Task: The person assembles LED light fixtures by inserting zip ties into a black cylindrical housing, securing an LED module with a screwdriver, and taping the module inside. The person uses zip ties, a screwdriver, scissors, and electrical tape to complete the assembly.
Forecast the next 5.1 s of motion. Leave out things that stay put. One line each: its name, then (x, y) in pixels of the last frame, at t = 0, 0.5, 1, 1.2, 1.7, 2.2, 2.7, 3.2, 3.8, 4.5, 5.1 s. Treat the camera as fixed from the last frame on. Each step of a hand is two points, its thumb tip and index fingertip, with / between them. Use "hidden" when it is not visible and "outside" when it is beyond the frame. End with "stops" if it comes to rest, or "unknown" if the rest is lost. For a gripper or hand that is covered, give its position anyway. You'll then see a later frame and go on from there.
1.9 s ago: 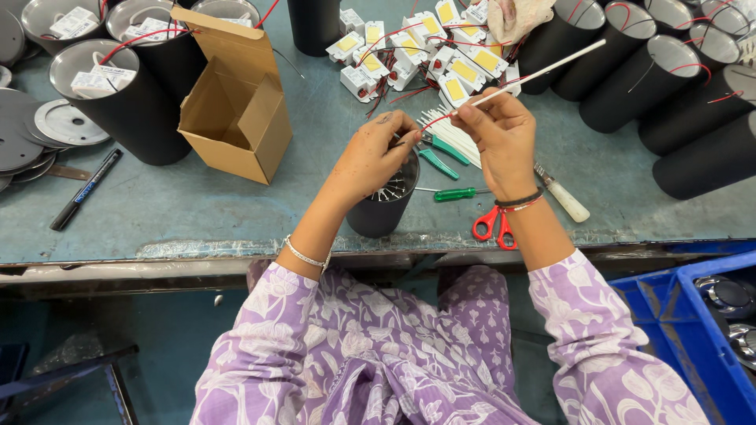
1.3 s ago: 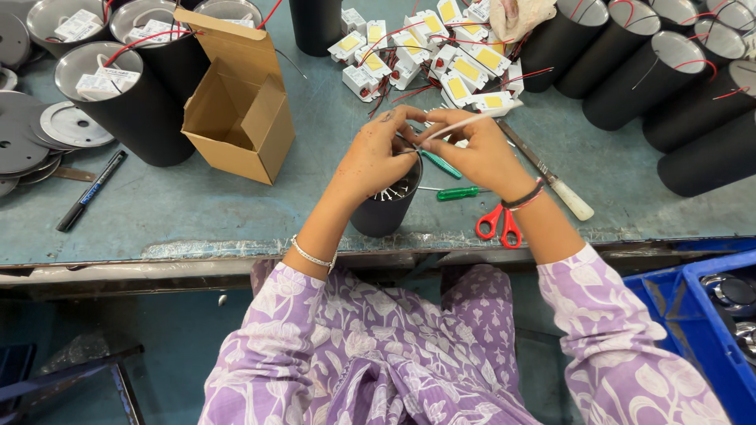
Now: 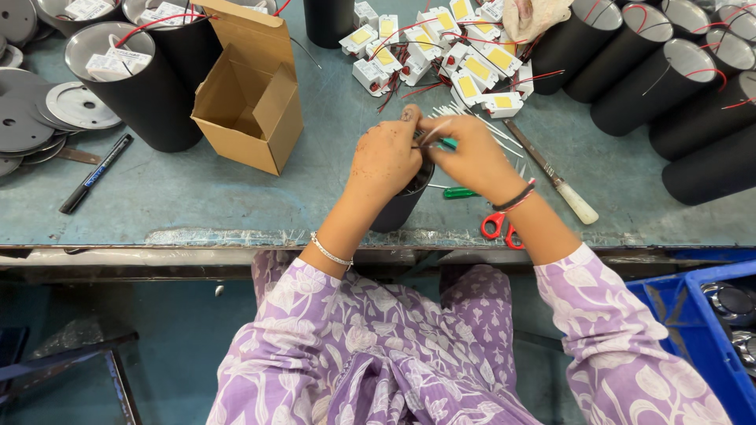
thin white sleeve tube: hidden hidden hidden hidden (533, 62) (465, 67) (439, 65) (444, 57) (436, 63) (431, 70) (436, 54)
left hand: (412, 139)/(415, 122) (401, 129)/(405, 107) (408, 125)/(406, 117) (409, 125)/(405, 121) (423, 130)/(408, 123) (427, 133)/(387, 141) (426, 133)/(388, 142) (429, 135)/(389, 143) stops
right hand: (428, 152)/(416, 136) (421, 144)/(423, 119) (471, 106)/(468, 94) (480, 148)/(484, 137) (505, 97)/(511, 87) (435, 110)/(446, 61) (423, 102)/(429, 60) (419, 100)/(426, 62) stops

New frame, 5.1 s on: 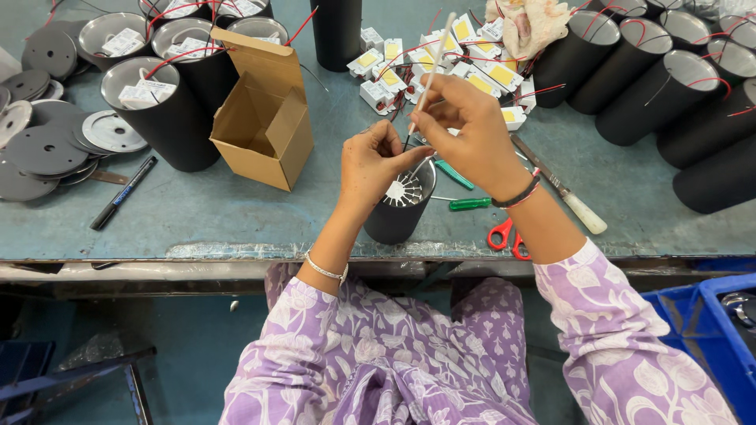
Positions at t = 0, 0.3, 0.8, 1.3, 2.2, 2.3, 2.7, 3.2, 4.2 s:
thin white sleeve tube: (432, 73) (417, 99) (443, 69) (438, 69) (423, 105) (422, 109) (401, 125) (406, 128) (386, 156)
left hand: (430, 151)/(390, 161) (422, 150)/(391, 159) (430, 152)/(391, 160) (430, 152)/(390, 160) (413, 174)/(393, 158) (400, 177)/(385, 167) (398, 188)/(390, 173) (404, 215)/(372, 174) (405, 218)/(380, 188)
right hand: (419, 118)/(421, 82) (413, 129)/(412, 93) (423, 116)/(425, 85) (421, 117)/(423, 87) (411, 146)/(408, 116) (412, 146)/(409, 117) (398, 163)/(395, 141) (391, 164)/(388, 140) (386, 182)/(378, 169)

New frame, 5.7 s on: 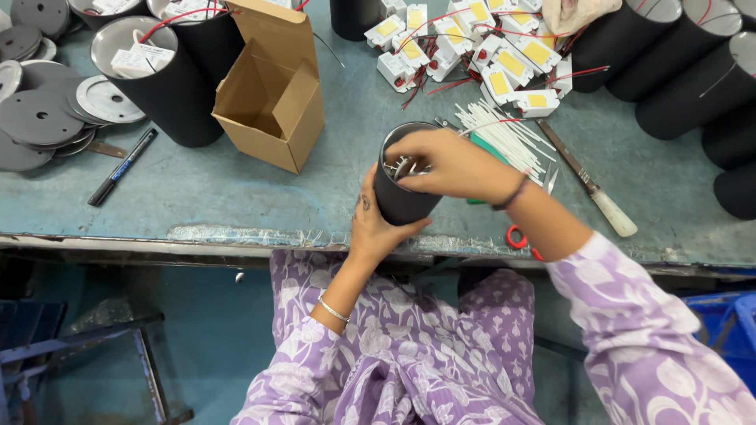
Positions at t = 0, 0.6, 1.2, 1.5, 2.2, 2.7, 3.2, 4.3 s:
black cylindrical housing: (409, 177) (372, 86) (349, 99) (341, 100) (367, 67) stops
black cylindrical housing: (738, 191) (738, 191) (738, 191) (738, 191) outside (702, 190) (465, 304) (464, 245)
thin white sleeve tube: (402, 168) (344, 26) stops
pile of white and yellow LED modules: (467, 44) (528, 30) (490, 66) (487, 78) (495, 76) stops
left hand: (427, 219)/(371, 159) (371, 156)/(331, 125) (360, 164)/(312, 134) (356, 156)/(310, 132) (364, 137)/(354, 123) (371, 149)/(360, 134) (378, 222)/(363, 186) (453, 189)/(447, 180)
right hand: (403, 179)/(393, 160) (411, 23)/(428, 35) (405, 91)/(411, 69) (421, 140)/(424, 104) outside (711, 228)/(744, 217) (460, 250)/(457, 228) (551, 137)/(550, 126)

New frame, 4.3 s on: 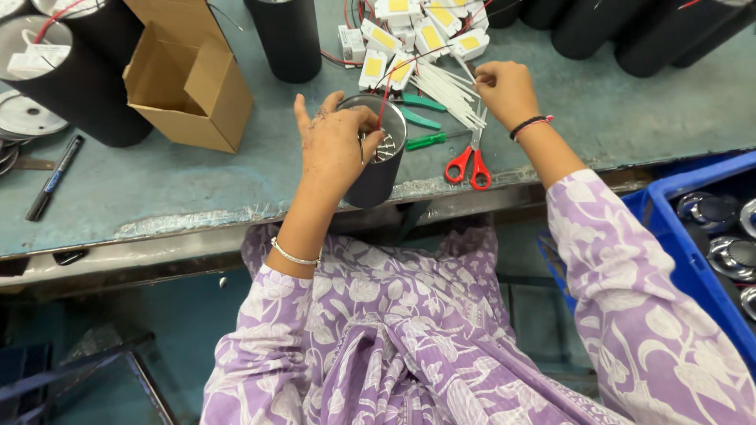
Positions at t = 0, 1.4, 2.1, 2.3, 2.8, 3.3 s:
black cylindrical housing: (373, 156) (365, 177) (367, 178) (367, 179) (366, 174) (366, 170)
thin white sleeve tube: (465, 68) (456, 2) (413, 77) (419, 85) (410, 111) (388, 111)
left hand: (384, 135)/(378, 128) (398, 126)/(397, 112) (401, 127)/(399, 112) (400, 144)/(402, 125) (384, 167)/(384, 145) (383, 167)/(394, 140)
right hand: (479, 85)/(476, 75) (426, 65)/(427, 26) (406, 108)/(408, 94) (409, 117)/(410, 107) (400, 142)/(399, 134) (402, 122)/(397, 105)

